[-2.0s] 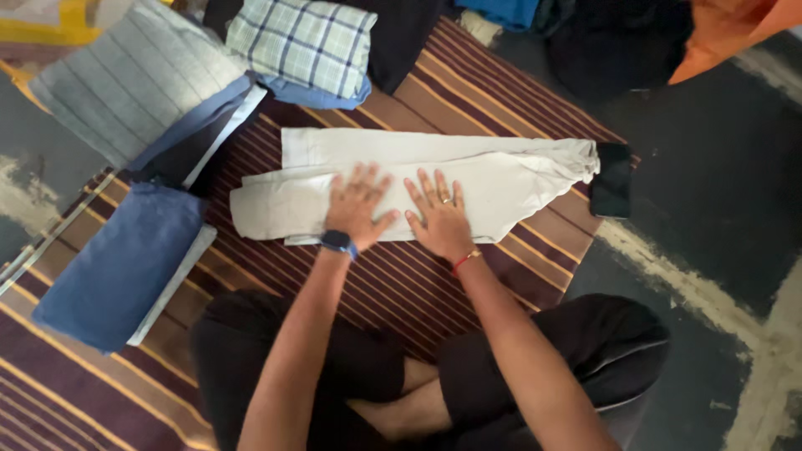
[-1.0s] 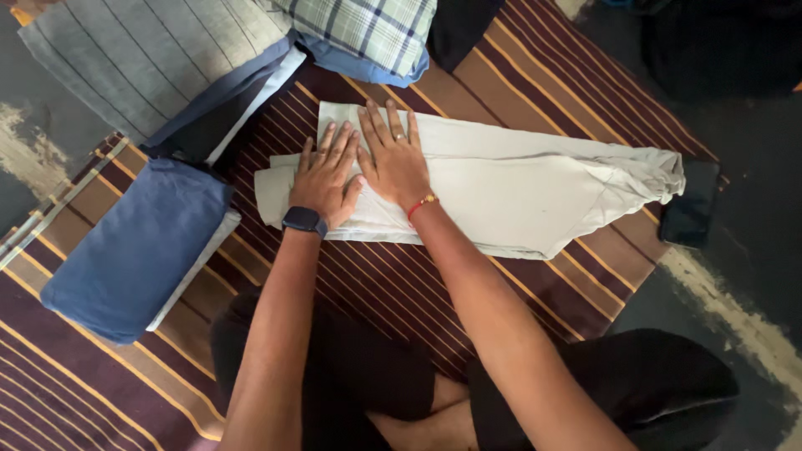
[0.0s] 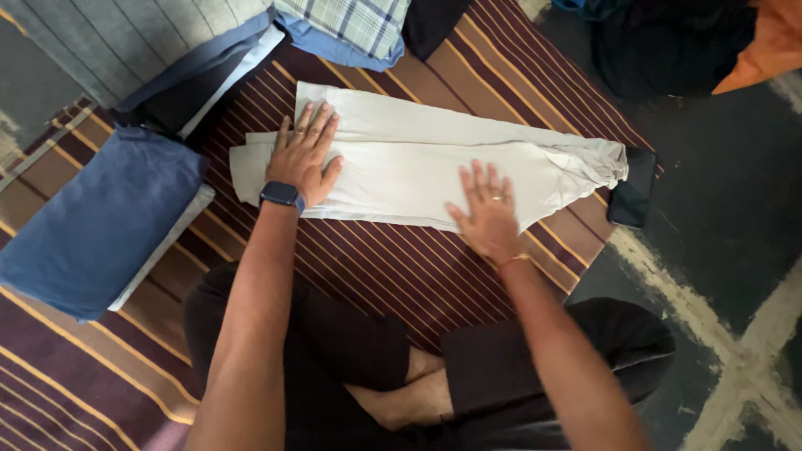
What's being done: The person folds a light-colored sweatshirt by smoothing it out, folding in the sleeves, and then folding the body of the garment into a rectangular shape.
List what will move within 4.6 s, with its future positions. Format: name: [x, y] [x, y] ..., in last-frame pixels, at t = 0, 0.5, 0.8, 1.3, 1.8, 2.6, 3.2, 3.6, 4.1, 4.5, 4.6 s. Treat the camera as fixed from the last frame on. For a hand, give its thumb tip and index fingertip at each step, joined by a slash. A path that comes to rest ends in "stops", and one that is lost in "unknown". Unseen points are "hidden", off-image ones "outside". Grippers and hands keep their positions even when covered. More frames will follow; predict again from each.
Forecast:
light-colored sweatshirt: [420, 163] [440, 163] [435, 166] [424, 170] [428, 165] [423, 166] [439, 168] [438, 171] [436, 173] [427, 172] [429, 171]
left hand: [341, 158]/[337, 114] [342, 159]/[339, 115] [345, 163]/[339, 118] [341, 164]/[336, 120] [345, 165]/[340, 122] [343, 165]/[341, 122] [337, 166]/[336, 123] [341, 166]/[330, 117] [340, 169]/[326, 119] stops
right hand: [446, 206]/[462, 166] [377, 174]/[384, 133] [351, 136]/[355, 97] [459, 186]/[467, 146] [481, 148]/[505, 113] [440, 224]/[443, 178] [386, 209]/[388, 168] [374, 182]/[371, 144] [337, 140]/[343, 102] [341, 154]/[352, 113] [350, 167]/[361, 126]

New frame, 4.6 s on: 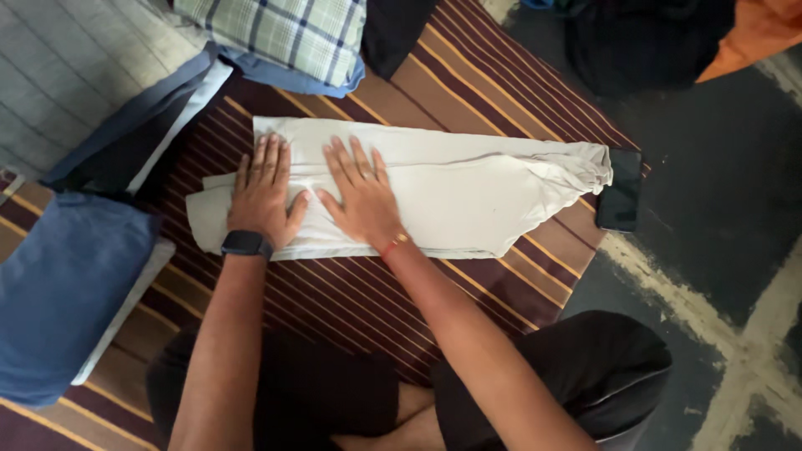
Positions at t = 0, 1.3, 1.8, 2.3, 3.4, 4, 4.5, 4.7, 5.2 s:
light-colored sweatshirt: [403, 190] [408, 183] [429, 213] [429, 213] [447, 201] [469, 207] [485, 224] [473, 203] [466, 215]
left hand: [307, 192]/[284, 141] [295, 178]/[270, 127] outside outside [362, 268]/[382, 248] [473, 369]/[472, 351] [495, 376]/[490, 363] [310, 214]/[308, 215] [294, 222]/[261, 229]
right hand: [319, 192]/[327, 146] [478, 171]/[500, 133] [456, 269]/[490, 208] [445, 272]/[479, 215] [484, 213]/[463, 166] [562, 265]/[549, 255] [506, 238]/[509, 230] [507, 252]/[509, 236] [507, 243]/[503, 235]

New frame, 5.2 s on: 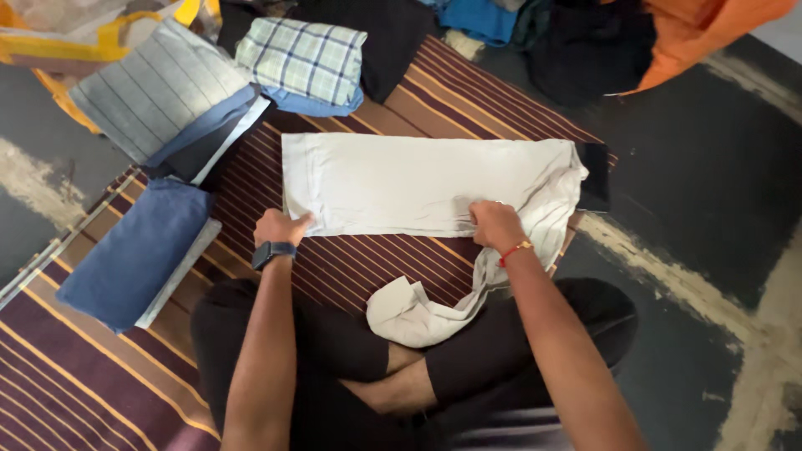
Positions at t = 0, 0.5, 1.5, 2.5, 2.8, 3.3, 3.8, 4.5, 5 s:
left hand: [311, 217]/[287, 224] [287, 210]/[272, 207] [407, 199]/[399, 165] [367, 175]/[349, 144] [374, 189]/[351, 157] [369, 179]/[345, 147] [367, 177]/[343, 144] [368, 177]/[342, 146] [357, 173]/[343, 145]
right hand: [481, 230]/[476, 224] [478, 225]/[478, 217] [424, 187]/[437, 157] [449, 172]/[472, 146] [446, 181]/[467, 155] [479, 157]/[520, 139] [474, 168]/[511, 148] [409, 165]/[434, 140] [362, 188]/[372, 154]

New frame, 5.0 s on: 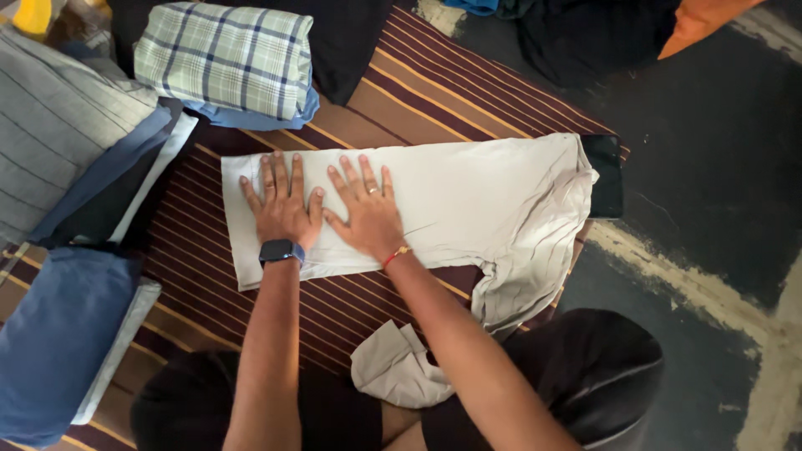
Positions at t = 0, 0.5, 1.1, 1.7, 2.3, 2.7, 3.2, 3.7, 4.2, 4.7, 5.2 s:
light-colored sweatshirt: [420, 217] [412, 213] [411, 215] [411, 211] [411, 215] [420, 216] [418, 210] [382, 216] [370, 225] [374, 235] [353, 234]
left hand: [319, 191]/[296, 156] [322, 187]/[297, 153] [326, 206]/[298, 171] [309, 249]/[277, 208] [302, 220]/[272, 186] [290, 222]/[240, 195] [265, 235]/[248, 234] [179, 265]/[151, 272] [331, 266]/[326, 267] [466, 261]/[451, 243] [400, 223]/[406, 224]
right hand: [327, 212]/[335, 167] [457, 169]/[479, 134] [378, 240]/[387, 200] [440, 246]/[466, 200] [428, 215]/[470, 170] [421, 238]/[447, 187] [494, 262]/[515, 231] [500, 217]/[521, 223] [518, 192]/[517, 198] [457, 224]/[453, 215] [427, 220]/[436, 225]

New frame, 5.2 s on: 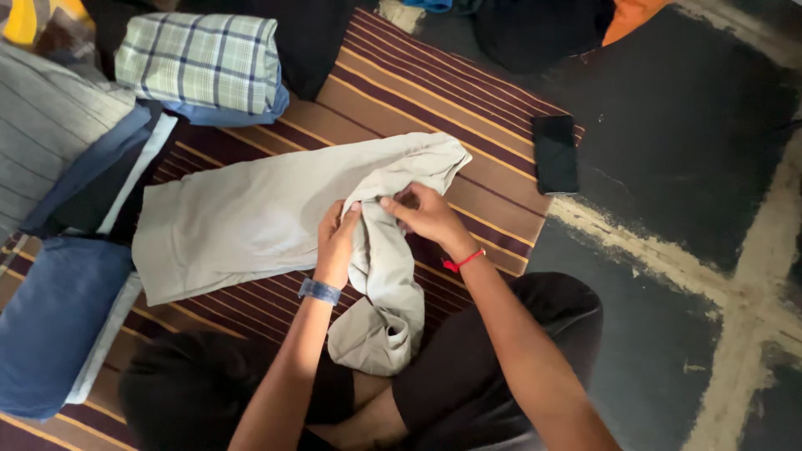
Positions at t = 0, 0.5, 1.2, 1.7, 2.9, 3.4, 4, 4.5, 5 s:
light-colored sweatshirt: [313, 219] [302, 224] [304, 233] [344, 238] [349, 221] [341, 229] [340, 222] stops
left hand: [356, 207]/[364, 209] [358, 205]/[366, 215] [11, 236]/[51, 230] [216, 225]/[209, 226] [309, 246]/[315, 235] [308, 296]/[300, 290] [285, 190]/[252, 169] [380, 148]/[378, 137] [368, 131]/[366, 124]
right hand: [381, 204]/[394, 211] [391, 206]/[395, 200] [535, 129]/[532, 130] [468, 196]/[480, 192] [406, 223]/[400, 217] [416, 235]/[413, 228] [388, 177]/[402, 143] [383, 176]/[396, 148] [380, 176]/[394, 137]

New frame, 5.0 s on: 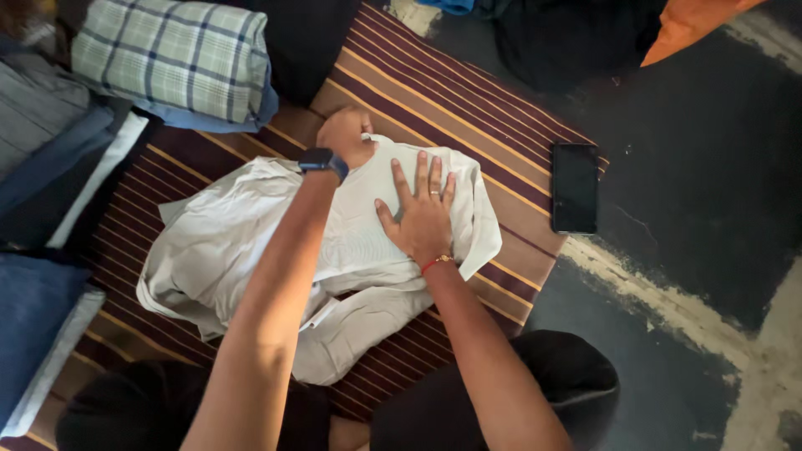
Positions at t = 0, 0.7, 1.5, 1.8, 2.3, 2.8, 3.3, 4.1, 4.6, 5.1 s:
light-colored sweatshirt: [336, 248] [315, 249] [324, 242] [333, 248] [326, 239] [326, 245] [327, 246] [331, 238] [337, 233] [333, 229]
left hand: [370, 145]/[368, 137] [390, 148]/[365, 143] [373, 138]/[360, 135] [338, 189]/[333, 155] [305, 121]/[311, 120] [236, 158]/[248, 162] [264, 201]/[250, 165] [220, 175]/[209, 175] [213, 171]/[205, 164] [259, 189]/[231, 150]
right hand: [379, 202]/[397, 159] [394, 193]/[419, 154] [378, 188]/[375, 148] [369, 171]/[375, 132] [349, 207]/[352, 174] [271, 265]/[278, 251] [287, 177]/[279, 167] [261, 170]/[266, 145] [277, 155]/[286, 149] [266, 180]/[254, 137]

